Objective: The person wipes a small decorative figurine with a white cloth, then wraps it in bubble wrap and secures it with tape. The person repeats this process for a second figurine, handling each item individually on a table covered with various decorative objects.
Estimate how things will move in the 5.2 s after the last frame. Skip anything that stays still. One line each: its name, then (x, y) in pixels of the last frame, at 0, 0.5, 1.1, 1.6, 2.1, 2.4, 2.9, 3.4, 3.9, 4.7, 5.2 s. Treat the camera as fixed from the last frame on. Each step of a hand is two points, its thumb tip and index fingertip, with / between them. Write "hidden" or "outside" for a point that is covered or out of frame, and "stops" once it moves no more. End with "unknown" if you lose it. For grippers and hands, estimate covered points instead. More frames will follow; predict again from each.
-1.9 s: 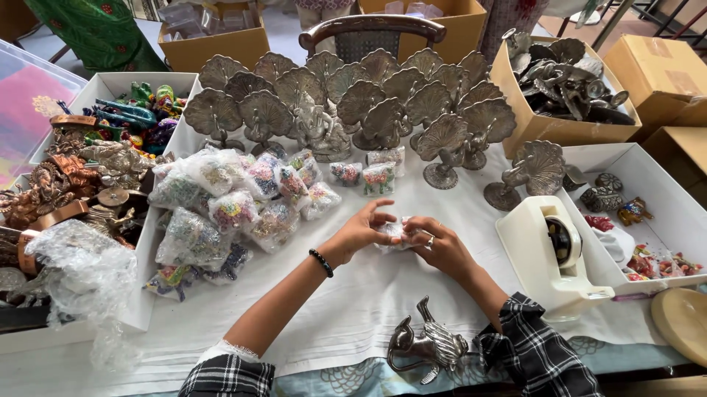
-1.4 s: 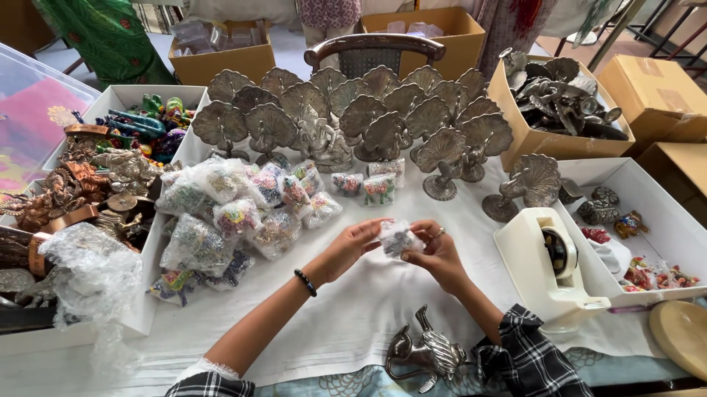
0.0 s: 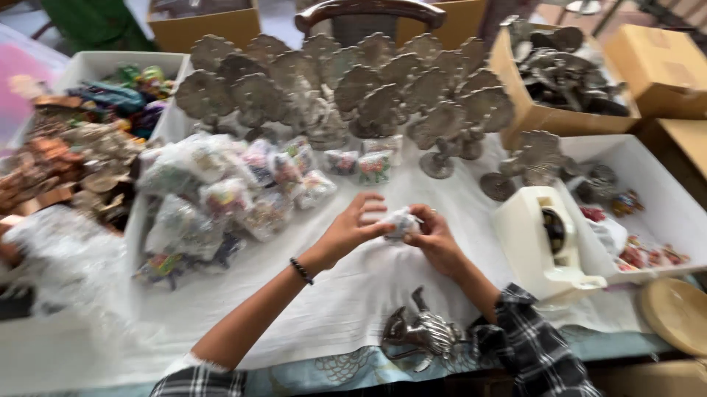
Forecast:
small bubble-wrapped figurine: (400, 224) (386, 225) (367, 213) (374, 210) (376, 212) (378, 214) (387, 231) (382, 238) (383, 226) (389, 233) (394, 232)
left hand: (388, 228)/(381, 204) (380, 224)/(386, 212) (352, 204)/(370, 210) (363, 207)/(373, 203) (370, 219)/(373, 201) (368, 217)/(375, 205) (367, 210)/(373, 209) (385, 262)/(392, 221) (370, 217)/(381, 212) (384, 239)/(388, 223) (388, 228)/(397, 223)
right hand: (404, 238)/(405, 214) (596, 261)/(590, 252) (625, 307)/(622, 305) (560, 286)/(564, 285) (383, 214)/(393, 219) (386, 218)/(401, 222) (397, 224)/(402, 232) (479, 228)/(472, 228) (598, 271)/(596, 279) (599, 319)/(606, 315) (412, 266)/(426, 257)

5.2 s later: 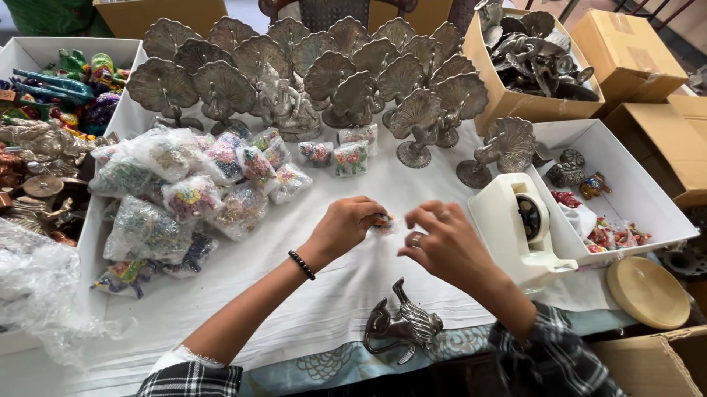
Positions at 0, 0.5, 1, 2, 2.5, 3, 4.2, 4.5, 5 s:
small bubble-wrapped figurine: (381, 222) (384, 225) (386, 243) (387, 236) (377, 242) (379, 241) (357, 212) stops
left hand: (375, 219)/(384, 213) (374, 224)/(386, 218) (375, 253)/(382, 253) (377, 249)/(377, 244) (373, 260)/(379, 220) (375, 247)/(380, 210) (340, 210)/(355, 208) (345, 211)/(361, 210) (349, 211)/(356, 194)
right hand: (402, 256)/(415, 246) (401, 223)/(410, 220) (392, 226)/(393, 212) (390, 242)/(381, 225) (483, 213)/(482, 203) (572, 246)/(565, 242) (372, 223)/(370, 223) (365, 216)/(361, 213) (368, 215)/(356, 193)

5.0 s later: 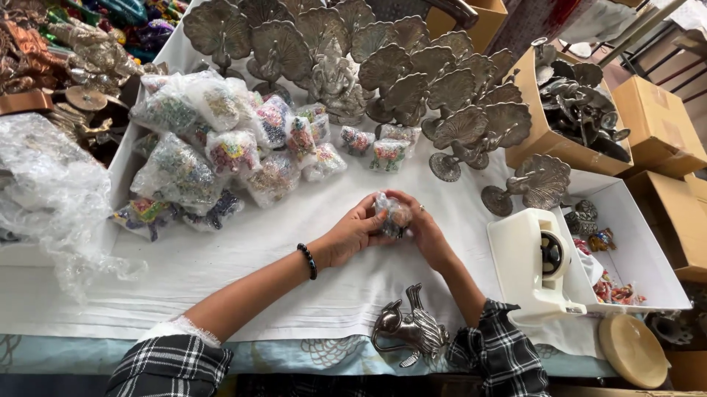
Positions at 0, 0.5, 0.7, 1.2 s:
small bubble-wrapped figurine: (392, 214) (379, 203) stops
left hand: (384, 210)/(391, 195) (370, 199)/(371, 193) (372, 199)/(370, 190) (384, 217)/(366, 188)
right hand: (405, 219)/(392, 193) (392, 229)/(400, 215) (397, 221)/(404, 214) (591, 272)/(598, 274)

